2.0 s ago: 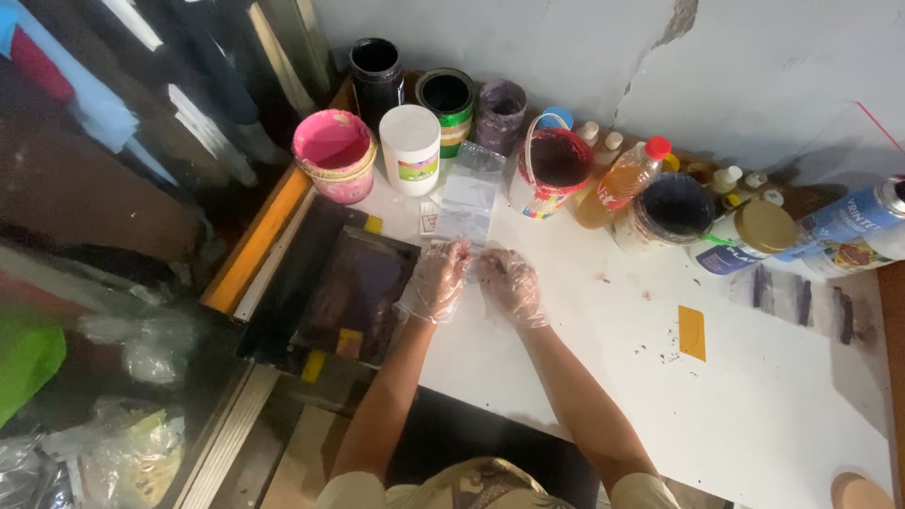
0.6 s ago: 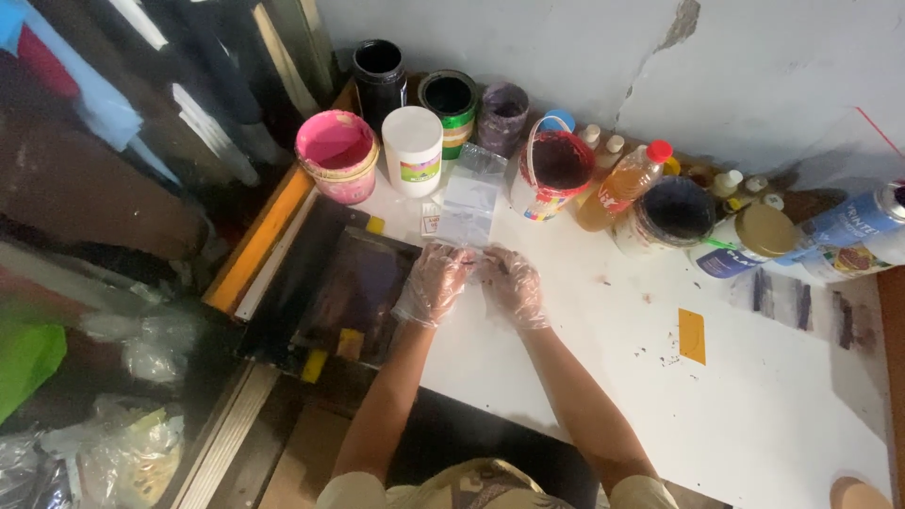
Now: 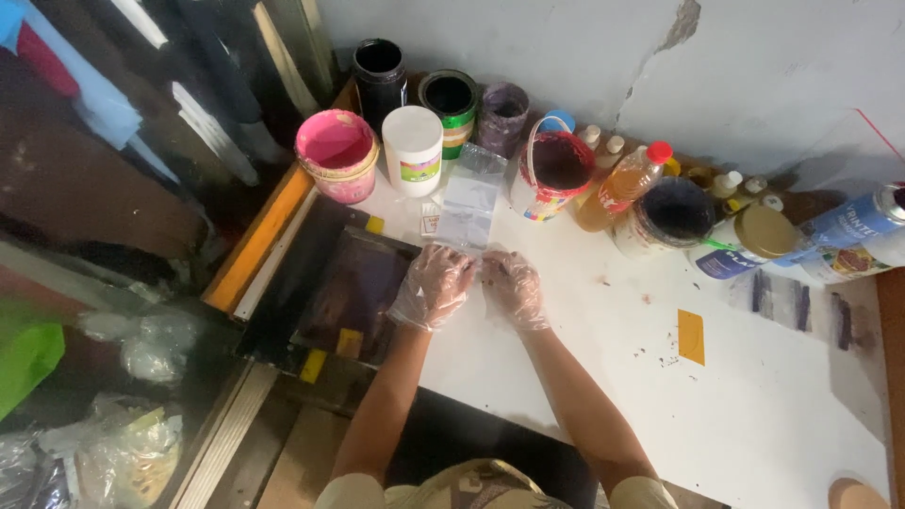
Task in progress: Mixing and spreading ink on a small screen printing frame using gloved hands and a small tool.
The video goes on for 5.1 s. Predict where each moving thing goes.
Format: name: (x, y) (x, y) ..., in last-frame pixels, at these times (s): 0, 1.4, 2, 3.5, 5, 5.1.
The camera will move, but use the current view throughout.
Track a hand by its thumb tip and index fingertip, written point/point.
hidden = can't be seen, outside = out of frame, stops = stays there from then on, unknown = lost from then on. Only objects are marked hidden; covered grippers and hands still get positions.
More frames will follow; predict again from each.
left hand: (476, 262)/(472, 259) (450, 245)/(449, 250) (461, 251)/(458, 252) (437, 247)/(440, 249) (461, 256)/(453, 261) (467, 253)/(454, 257)
right hand: (490, 262)/(483, 259) (484, 261)/(483, 264) (482, 255)/(481, 257) (485, 264)/(486, 260) (505, 269)/(497, 252) (505, 258)/(499, 247)

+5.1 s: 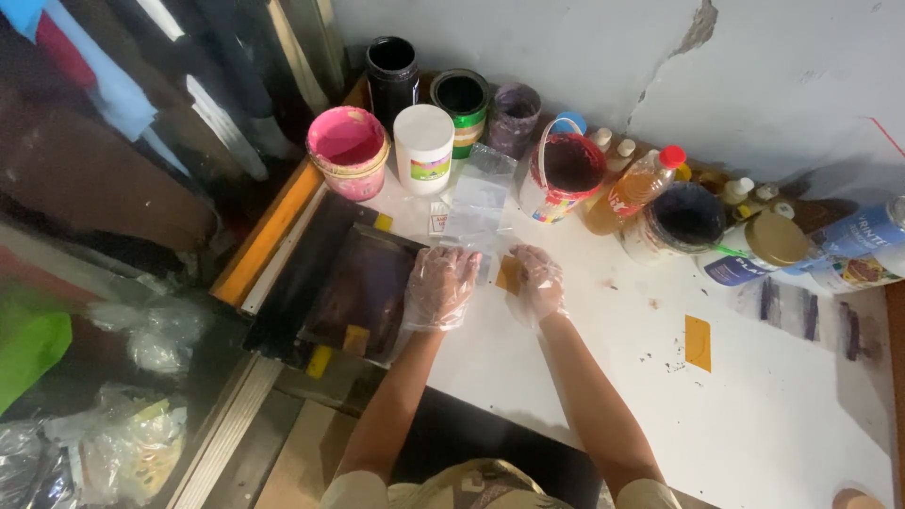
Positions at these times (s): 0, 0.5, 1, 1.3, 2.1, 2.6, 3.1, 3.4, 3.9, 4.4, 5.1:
left hand: (477, 253)/(464, 257) (467, 245)/(466, 247) (488, 252)/(473, 266) (503, 269)/(490, 281) (459, 244)/(463, 243) (472, 244)/(470, 248) (481, 261)/(477, 257) (480, 253)/(472, 252) (474, 254)/(470, 252) stops
right hand: (515, 259)/(509, 248) (511, 252)/(514, 246) (515, 249)/(517, 243) (516, 252)/(514, 247) (505, 251)/(506, 246) (481, 255)/(490, 245) (476, 257)/(477, 246) (481, 253)/(482, 244) stops

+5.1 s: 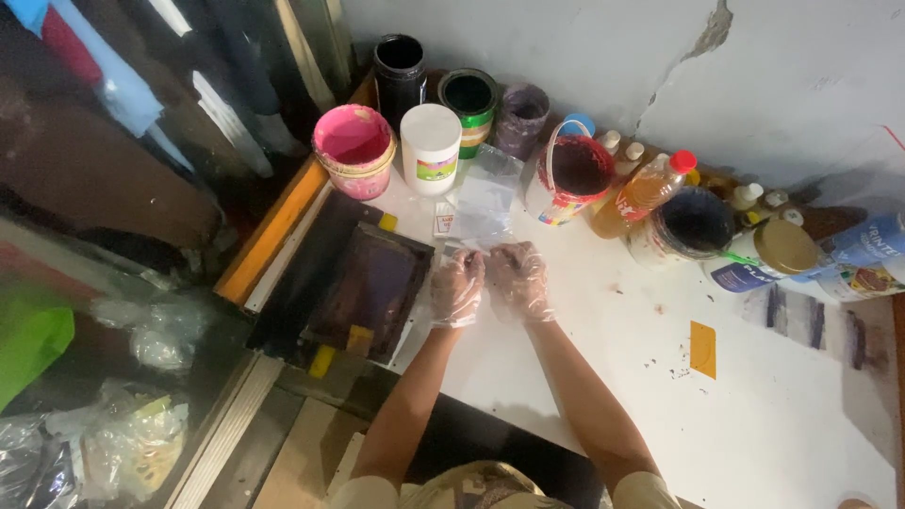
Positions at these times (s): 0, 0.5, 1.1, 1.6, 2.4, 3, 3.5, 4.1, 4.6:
clear plastic bag: (485, 202) (485, 204) (495, 205) (507, 206) (497, 203) stops
left hand: (475, 256)/(472, 257) (476, 255)/(472, 251) (483, 261)/(474, 252) (482, 263)/(470, 256) (512, 244)/(500, 242) (513, 232)/(505, 234) (518, 241)/(505, 233) (510, 233)/(504, 222) (519, 242)/(513, 226)
right hand: (489, 253)/(489, 249) (500, 246)/(501, 240) (532, 232)/(536, 231) (558, 232)/(556, 236) (532, 233)/(535, 234) (503, 238)/(510, 239) (505, 244)/(508, 248) (507, 247)/(515, 244) (517, 235)/(522, 233)

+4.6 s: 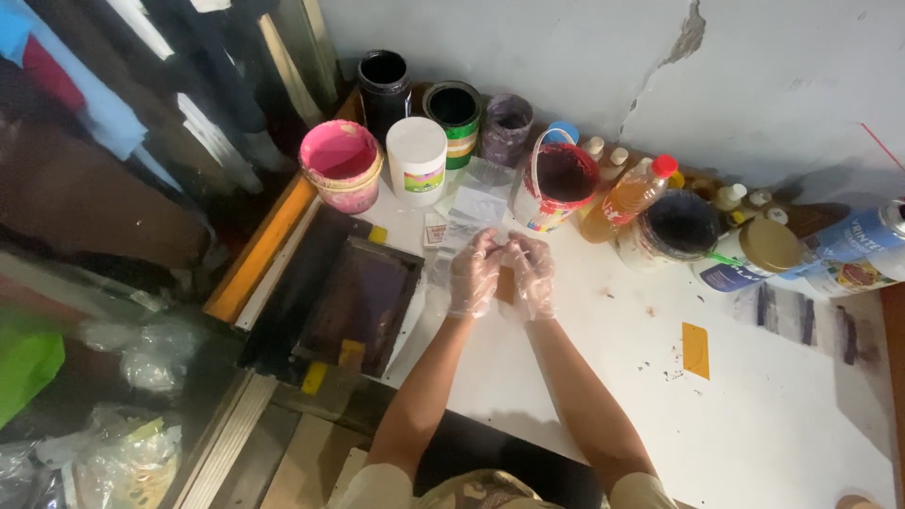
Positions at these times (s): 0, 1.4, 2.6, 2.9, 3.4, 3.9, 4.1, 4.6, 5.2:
clear plastic bag: (484, 206) (485, 204) (497, 158) (511, 158) (553, 185) (648, 318) (663, 338) (691, 355) (683, 356)
left hand: (507, 249)/(501, 234) (474, 253)/(460, 232) (514, 227)/(493, 203) (518, 198)/(497, 178) (506, 194)/(486, 169) (568, 346)/(575, 289) (584, 337)/(576, 323) (622, 338)/(632, 334) (615, 361)/(608, 352)
right hand: (504, 243)/(509, 240) (514, 216)/(518, 215) (561, 92)/(563, 105) (563, 120)/(569, 124) (621, 171)/(629, 169) (737, 277)/(735, 264) (757, 316)/(758, 312) (751, 336)/(753, 332) (787, 347)/(782, 348)

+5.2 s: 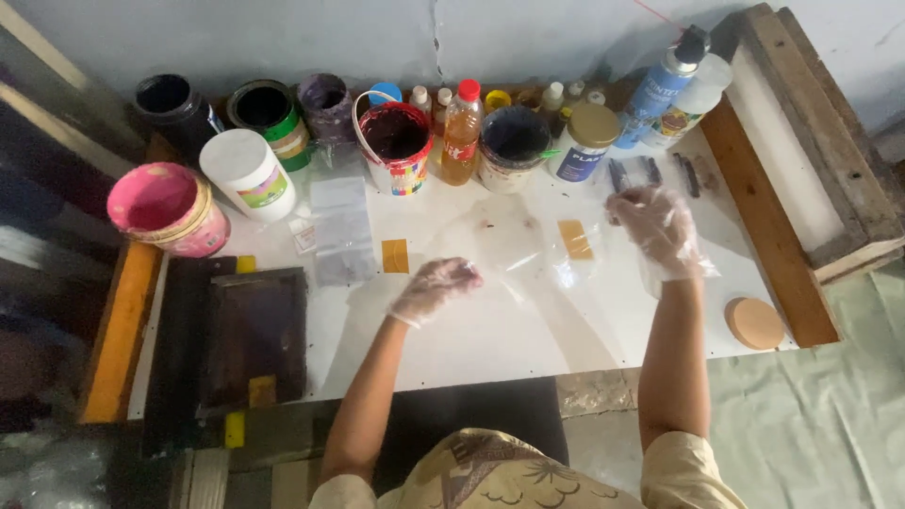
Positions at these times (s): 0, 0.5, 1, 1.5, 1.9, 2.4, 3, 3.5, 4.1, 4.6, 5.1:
clear plastic bag: (537, 252) (498, 251) (495, 243) (486, 243) (477, 242) (487, 245) (487, 243) (483, 238) (483, 238) (480, 247) (482, 247)
left hand: (485, 282)/(482, 277) (449, 244)/(445, 246) (434, 238)/(433, 235) (433, 238)/(431, 233) (413, 230)/(401, 217) (426, 214)/(430, 208) (418, 219)/(424, 210) (398, 221)/(394, 203) (451, 254)/(437, 227) (363, 211)/(365, 203) (356, 215)/(361, 205)
right hand: (603, 207)/(606, 209) (573, 216)/(579, 222) (580, 208)/(579, 204) (546, 213)/(554, 202) (562, 205)/(555, 201) (557, 205)/(551, 203) (578, 200)/(572, 193) (577, 224)/(586, 204) (555, 211)/(560, 201) (428, 252)/(439, 253) (417, 254)/(426, 256)

